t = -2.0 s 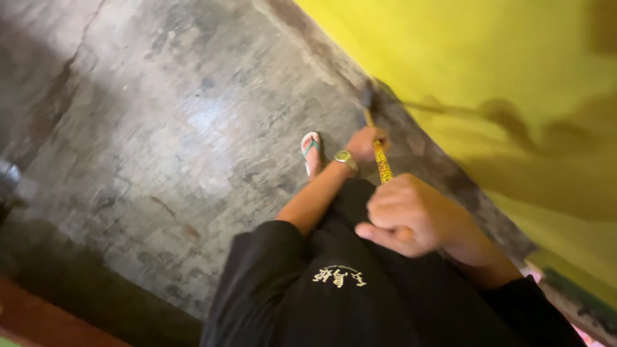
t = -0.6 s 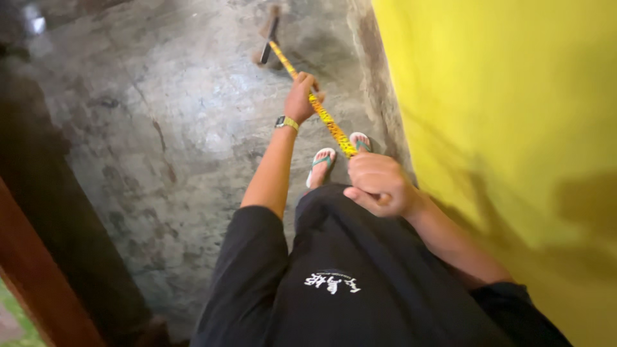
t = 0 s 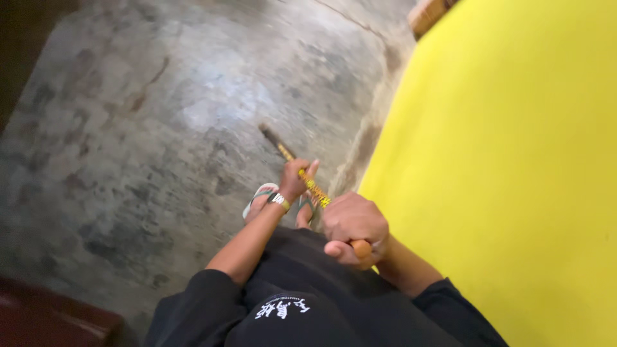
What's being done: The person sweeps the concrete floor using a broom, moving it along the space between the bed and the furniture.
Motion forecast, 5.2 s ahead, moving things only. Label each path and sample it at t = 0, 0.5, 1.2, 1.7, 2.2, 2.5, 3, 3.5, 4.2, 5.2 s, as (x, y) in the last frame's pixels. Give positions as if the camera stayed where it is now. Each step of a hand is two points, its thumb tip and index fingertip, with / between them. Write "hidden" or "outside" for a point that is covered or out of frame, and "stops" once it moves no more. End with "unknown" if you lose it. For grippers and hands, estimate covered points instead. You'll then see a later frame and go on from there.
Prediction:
broom with yellow patterned handle: (304, 175) (205, 238) (163, 283) (226, 161) (228, 226) (269, 139) (243, 180) (284, 128) (243, 212) (212, 192)
left hand: (318, 163)/(306, 173) (243, 206)/(237, 214) (201, 257)/(197, 265) (265, 147)/(260, 150) (255, 220)/(252, 226) (287, 132)/(289, 138) (267, 174)/(264, 180) (308, 124)/(303, 126) (263, 213)/(259, 221) (234, 184)/(230, 199)
right hand: (323, 250)/(346, 247) (208, 324)/(235, 292) (142, 305)/(166, 286) (198, 244)/(214, 228) (233, 221)/(254, 199) (259, 175)/(281, 162) (271, 200)/(297, 178) (273, 175)/(293, 163) (250, 195)/(270, 181) (239, 198)/(262, 179)

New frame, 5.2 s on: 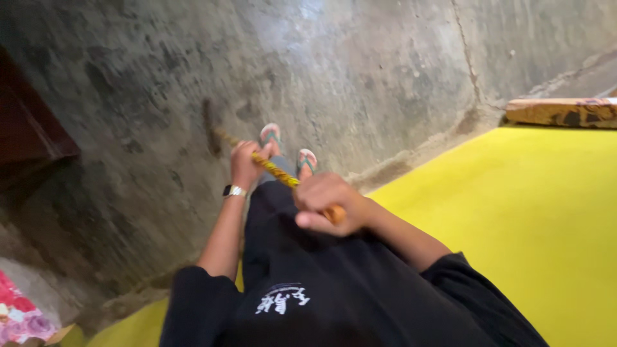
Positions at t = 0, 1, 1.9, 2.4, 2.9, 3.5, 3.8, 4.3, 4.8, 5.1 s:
broom with yellow patterned handle: (256, 158) (244, 3) outside (171, 42) outside (161, 45) (254, 23) (234, 13) outside outside
left hand: (270, 148)/(257, 157) (288, 50)/(275, 51) (327, 37)/(316, 33) (207, 83)/(195, 85) (321, 41)/(312, 35) (201, 84)/(192, 85) (292, 61)/(283, 59) (277, 46)/(261, 50) (260, 17)/(255, 18) (280, 18)/(279, 22)
right hand: (298, 223)/(327, 217) (191, 31)/(235, 34) outside outside outside outside/(178, 0) (172, 5)/(201, 17) outside outside outside

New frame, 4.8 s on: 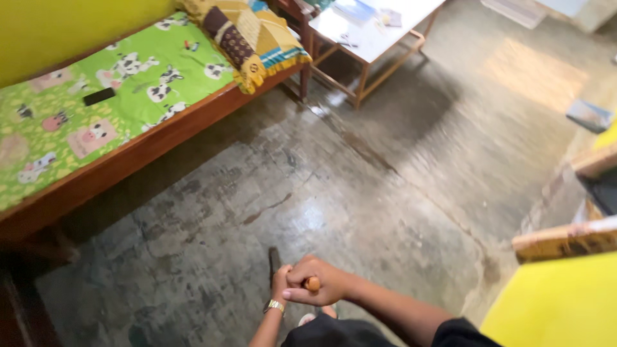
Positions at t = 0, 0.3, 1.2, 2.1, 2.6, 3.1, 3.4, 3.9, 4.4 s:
broom with yellow patterned handle: (292, 276) (301, 268) (279, 270) (251, 287) (340, 217) (248, 242) (302, 194) (224, 190) (263, 178)
left hand: (297, 271)/(292, 273) (311, 266)/(310, 267) (299, 268)/(297, 258) (264, 296)/(255, 299) (358, 232)/(351, 231) (254, 261)/(247, 266) (323, 212)/(316, 216) (248, 213)/(243, 219) (289, 199)/(283, 203)
right hand: (286, 298)/(310, 293) (297, 275)/(319, 270) (259, 280)/(283, 277) (271, 280)/(287, 282) (326, 247)/(349, 238) (272, 219)/(289, 220) (282, 185)/(297, 188) (217, 171)/(238, 174) (232, 164)/(244, 168)

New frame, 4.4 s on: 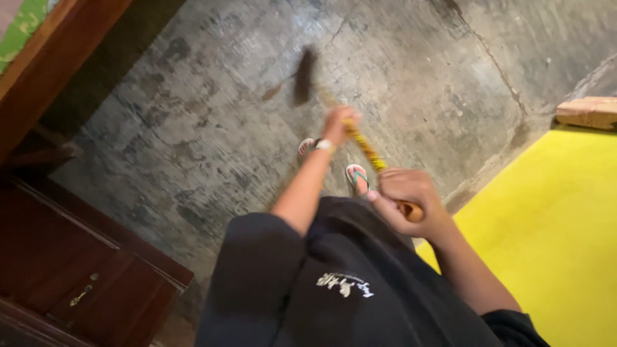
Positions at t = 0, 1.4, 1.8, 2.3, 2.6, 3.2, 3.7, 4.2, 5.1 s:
broom with yellow patterned handle: (350, 126) (441, 8) (316, 14) outside outside outside outside outside outside
left hand: (358, 118)/(349, 122) (432, 41)/(421, 40) (305, 47)/(295, 55) (403, 12)/(391, 10) outside outside outside outside outside
right hand: (370, 194)/(397, 207) (490, 23)/(532, 23) (422, 10)/(446, 12) outside outside outside outside outside outside

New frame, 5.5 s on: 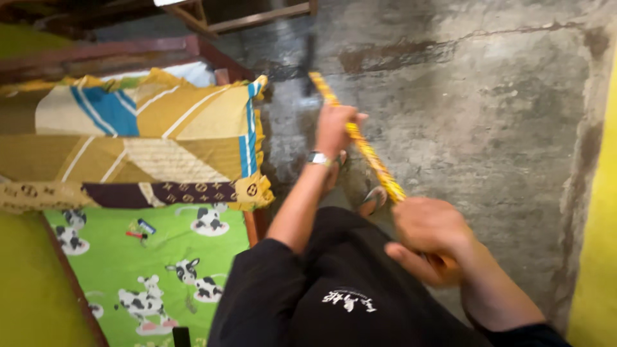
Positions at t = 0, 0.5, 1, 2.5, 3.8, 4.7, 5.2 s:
broom with yellow patterned handle: (352, 129) (401, 95) (400, 159) outside outside (467, 286) (443, 318)
left hand: (365, 117)/(350, 124) (402, 103)/(398, 99) (388, 155)/(380, 160) (422, 346)/(421, 331) (411, 337)/(416, 331) (424, 259)/(431, 255) (402, 292)/(404, 285)
right hand: (387, 247)/(428, 251) (383, 171)/(415, 180) (532, 243)/(524, 238) outside outside outside outside

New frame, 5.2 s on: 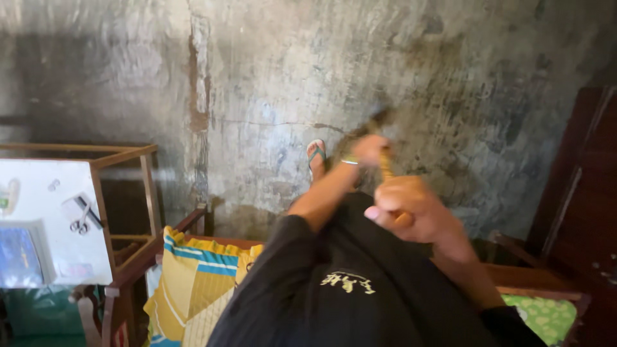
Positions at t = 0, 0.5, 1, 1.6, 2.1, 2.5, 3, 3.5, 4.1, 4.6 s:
broom with yellow patterned handle: (384, 155) (309, 119) (404, 146) (317, 98) (507, 42) (340, 39) (502, 4) (342, 32) (525, 4) (365, 16)
left hand: (389, 159)/(385, 153) (313, 117)/(307, 117) (405, 150)/(407, 142) (316, 101)/(309, 102) (489, 73)/(483, 69) (331, 67)/(322, 67) (488, 43)/(481, 36) (331, 60)/(324, 60) (507, 46)/(500, 44) (351, 48)/(343, 46)
right hand: (367, 209)/(396, 209) (376, 184)/(380, 182) (374, 184)/(410, 185) (406, 129)/(409, 136) (514, 42)/(560, 30) (423, 50)/(451, 35) outside (431, 38)/(455, 26) outside (471, 8)/(490, 5)

